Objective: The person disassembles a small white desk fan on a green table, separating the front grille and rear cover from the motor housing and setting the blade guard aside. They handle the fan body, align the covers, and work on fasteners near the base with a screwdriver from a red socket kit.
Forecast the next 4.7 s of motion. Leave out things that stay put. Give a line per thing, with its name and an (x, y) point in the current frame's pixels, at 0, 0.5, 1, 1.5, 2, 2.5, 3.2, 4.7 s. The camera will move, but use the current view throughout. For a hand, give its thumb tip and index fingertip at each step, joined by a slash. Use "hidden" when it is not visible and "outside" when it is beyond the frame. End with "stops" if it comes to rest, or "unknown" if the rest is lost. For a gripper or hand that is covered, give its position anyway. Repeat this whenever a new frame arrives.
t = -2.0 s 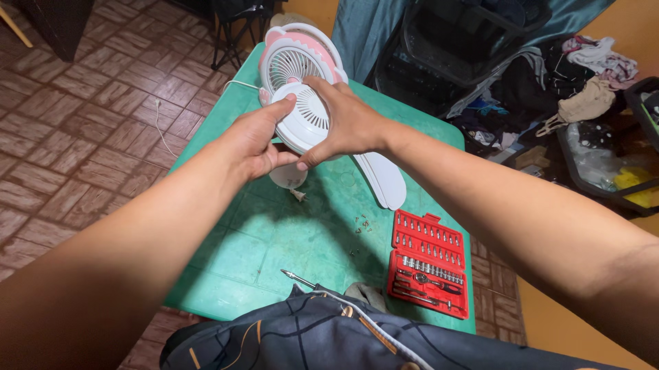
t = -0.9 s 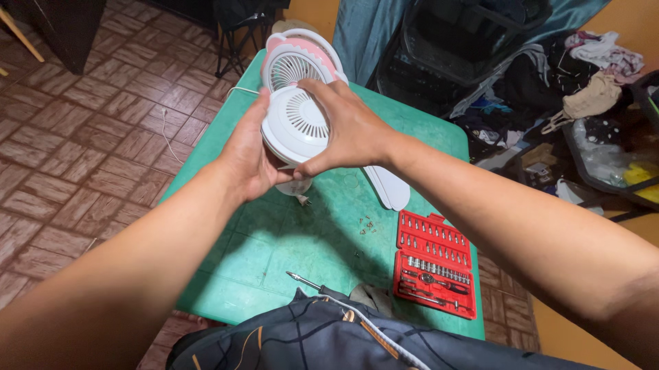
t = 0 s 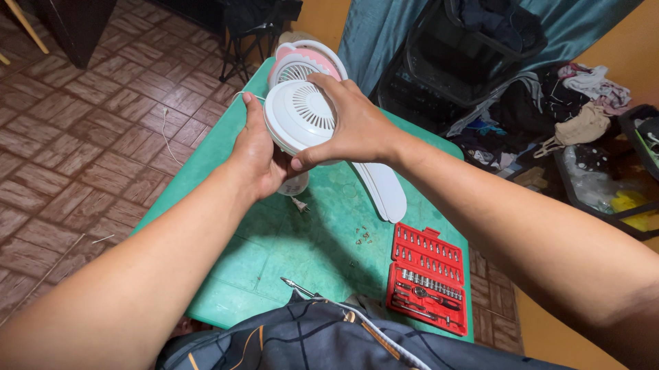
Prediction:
white fan motor housing: (302, 116) (314, 113) (316, 111) (307, 128) (299, 124) (282, 126) (298, 113) (455, 95)
round vented fan cover: (286, 150) (302, 152) (307, 147) (293, 163) (284, 160) (282, 161) (292, 149) (437, 136)
left hand: (245, 93)/(307, 100) (259, 99)/(310, 107) (257, 119)/(295, 128) (244, 132)/(273, 149) (230, 132)/(261, 144) (229, 151)/(253, 149) (235, 126)/(250, 131) (458, 68)/(449, 83)
right hand: (302, 168)/(314, 76) (311, 160)/(324, 73) (318, 155)/(318, 81) (309, 172)/(299, 101) (302, 170)/(291, 95) (289, 178)/(277, 90) (306, 167)/(291, 73) (507, 126)/(501, 119)

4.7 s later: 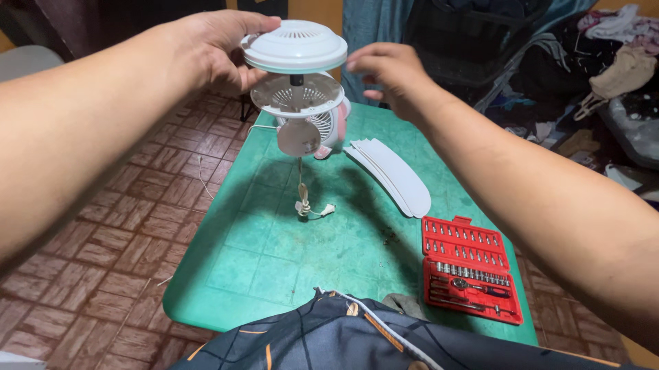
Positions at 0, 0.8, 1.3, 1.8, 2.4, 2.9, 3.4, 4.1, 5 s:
white fan motor housing: (295, 47) (273, 49) (269, 42) (267, 45) (281, 27) (315, 38) (309, 41) (306, 31) (306, 50)
round vented fan cover: (297, 95) (270, 104) (264, 103) (265, 101) (280, 83) (316, 87) (308, 88) (303, 78) (304, 96)
left hand: (280, 18)/(283, 36) (252, 16)/(257, 40) (245, 11)/(253, 33) (247, 11)/(253, 37) outside/(265, 19) (298, 8)/(296, 25) (292, 12)/(290, 27) (292, 1)/(292, 15) (287, 22)/(288, 38)
right hand: (344, 62)/(342, 58) (280, 111)/(271, 74) (269, 113)/(255, 69) (270, 94)/(269, 69) (330, 65)/(330, 62) (376, 75)/(370, 86) (349, 96)/(348, 99) (342, 64)/(341, 71) (360, 80)/(360, 85)

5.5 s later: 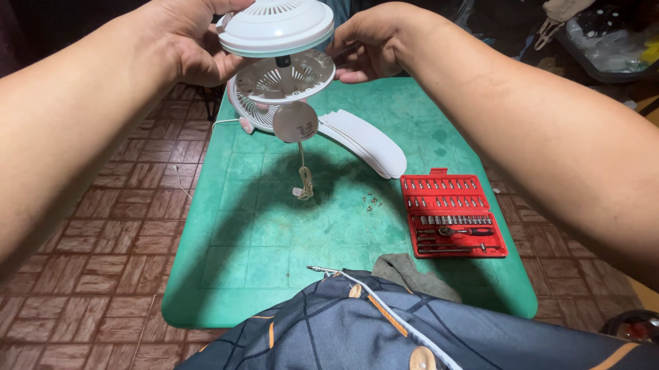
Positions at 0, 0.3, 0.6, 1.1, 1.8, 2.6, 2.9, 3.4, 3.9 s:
white fan motor housing: (277, 26) (278, 23) (281, 22) (284, 18) (282, 13) (274, 13) outside (273, 10) (278, 12)
round vented fan cover: (285, 78) (287, 76) (289, 73) (292, 70) (290, 65) (281, 71) (276, 61) (282, 67) (287, 72)
left hand: outside/(257, 17) outside/(260, 11) outside/(263, 7) outside/(264, 0) outside outside/(252, 1) outside outside outside
right hand: (316, 53)/(320, 55) (317, 51)/(319, 52) (320, 49)/(325, 52) (325, 45)/(326, 50) (324, 44)/(323, 45) outside/(349, 16) (289, 15)/outside (288, 49)/outside (290, 48)/(241, 2)

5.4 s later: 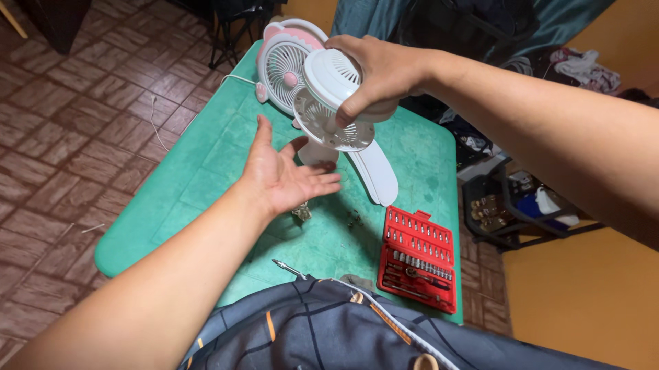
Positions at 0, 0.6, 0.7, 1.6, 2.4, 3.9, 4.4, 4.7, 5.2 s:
white fan motor housing: (343, 82) (335, 82) (332, 82) (325, 96) (324, 101) (323, 102) (321, 106) (312, 115) (284, 122)
round vented fan cover: (332, 126) (330, 127) (328, 128) (320, 135) (317, 135) hidden hidden hidden hidden
left hand: (259, 115)/(308, 141) (269, 102)/(335, 122) (271, 98)/(337, 121) (275, 93)/(328, 97) (276, 85)/(333, 89) (279, 83)/(334, 84) (294, 77)/(339, 83) (289, 98)/(327, 99) (258, 107)/(297, 106)
right hand: (345, 121)/(327, 51) (340, 126)/(321, 45) (339, 126)/(319, 45) (335, 140)/(314, 53) (333, 145)/(314, 56) (329, 147)/(309, 60) (324, 156)/(315, 58) (308, 125)/(321, 55) (372, 113)/(366, 114)

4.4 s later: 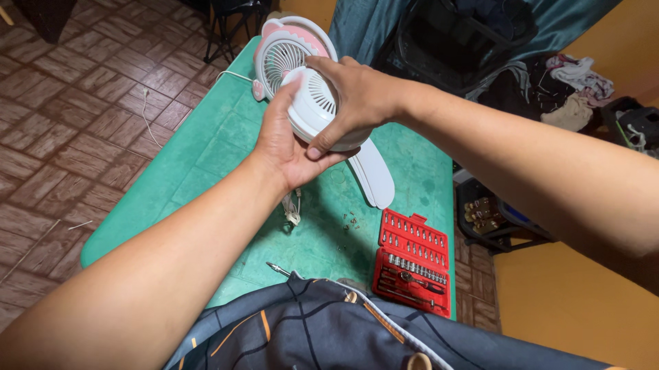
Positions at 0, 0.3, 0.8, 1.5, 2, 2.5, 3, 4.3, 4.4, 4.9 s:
white fan motor housing: (320, 107) (311, 115) (283, 121) (260, 122) (249, 112) (252, 121) (278, 149) (314, 124) stops
left hand: (295, 78)/(338, 85) (290, 98)/(326, 100) (258, 106)/(297, 106) (233, 102)/(275, 105) (219, 89)/(262, 97) (223, 98)/(261, 103) (265, 130)/(299, 129) (254, 94)/(332, 103) (252, 95)/(333, 107) (254, 101)/(329, 116)
right hand: (322, 155)/(315, 59) (307, 124)/(321, 57) (369, 115)/(363, 116) (331, 244)/(327, 241) (313, 242)/(308, 239) (319, 198)/(314, 190) (287, 206)/(277, 83) (323, 172)/(304, 72) stops

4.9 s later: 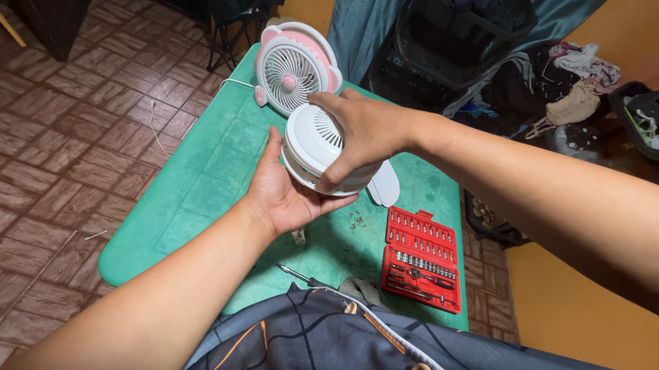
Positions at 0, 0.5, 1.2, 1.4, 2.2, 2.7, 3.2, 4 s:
white fan motor housing: (324, 143) (327, 135) (355, 87) (355, 78) (374, 61) (362, 56) (347, 39) (332, 27)
round vented fan cover: (312, 178) (316, 171) (343, 124) (345, 120) (352, 109) (346, 104) (334, 87) (316, 76)
left hand: (270, 126)/(336, 134) (273, 126)/(334, 135) (291, 76)/(360, 90) (297, 76)/(358, 92) (303, 72)/(362, 94) (276, 53)/(287, 94) outside/(317, 31) outside/(327, 10)
right hand: (332, 189)/(314, 94) (334, 182)/(316, 89) (357, 126)/(328, 60) (360, 118)/(331, 46) (378, 105)/(347, 24) (365, 98)/(340, 27) (338, 86)/(333, 54) unknown

